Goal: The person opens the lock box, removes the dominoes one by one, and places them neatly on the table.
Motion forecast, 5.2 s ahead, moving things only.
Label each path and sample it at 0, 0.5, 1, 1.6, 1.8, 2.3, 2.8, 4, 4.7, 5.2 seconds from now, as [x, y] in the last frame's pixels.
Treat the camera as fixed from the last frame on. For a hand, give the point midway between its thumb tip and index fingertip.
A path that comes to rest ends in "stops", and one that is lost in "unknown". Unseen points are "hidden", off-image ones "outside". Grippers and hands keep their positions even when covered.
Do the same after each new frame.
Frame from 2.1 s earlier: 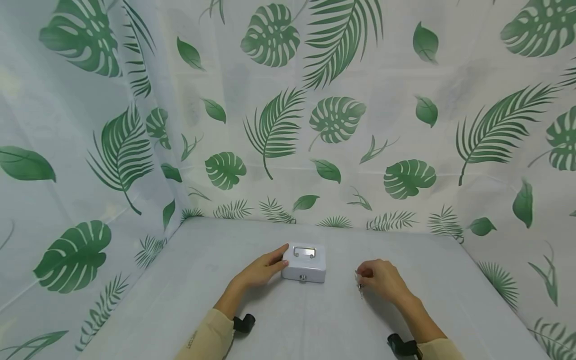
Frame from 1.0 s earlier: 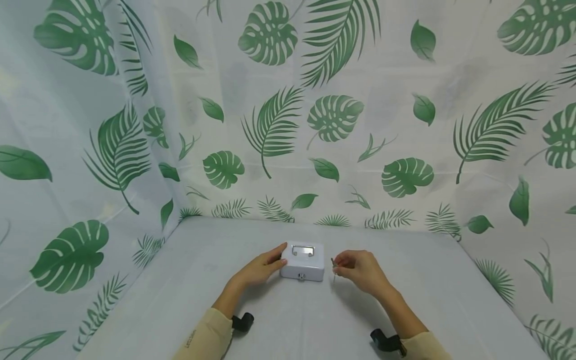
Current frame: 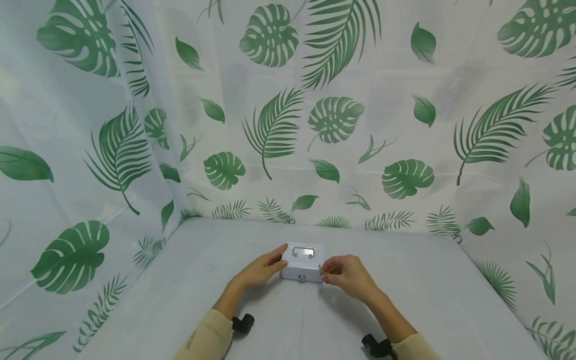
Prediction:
small silver keys on a ring: [322, 276] [314, 281] [308, 286] [306, 290] [305, 290] stops
right hand: [331, 275] [323, 280] [318, 282] [316, 287] [314, 288] [313, 289] [313, 289] stops

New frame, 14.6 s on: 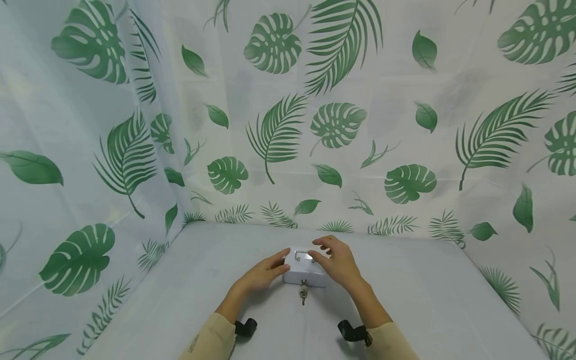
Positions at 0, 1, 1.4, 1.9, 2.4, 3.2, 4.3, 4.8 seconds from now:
right hand: [320, 249] [328, 259] [328, 262] [328, 263] [328, 263] [329, 261] [332, 252] [333, 250]

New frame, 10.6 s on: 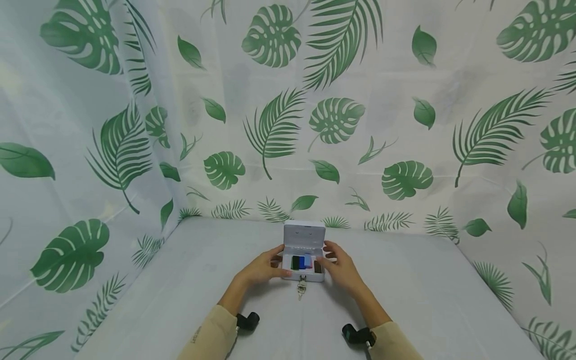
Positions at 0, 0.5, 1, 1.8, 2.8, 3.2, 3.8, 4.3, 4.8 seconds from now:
right hand: [330, 248] [325, 248] [318, 251] [307, 255] [305, 259] stops

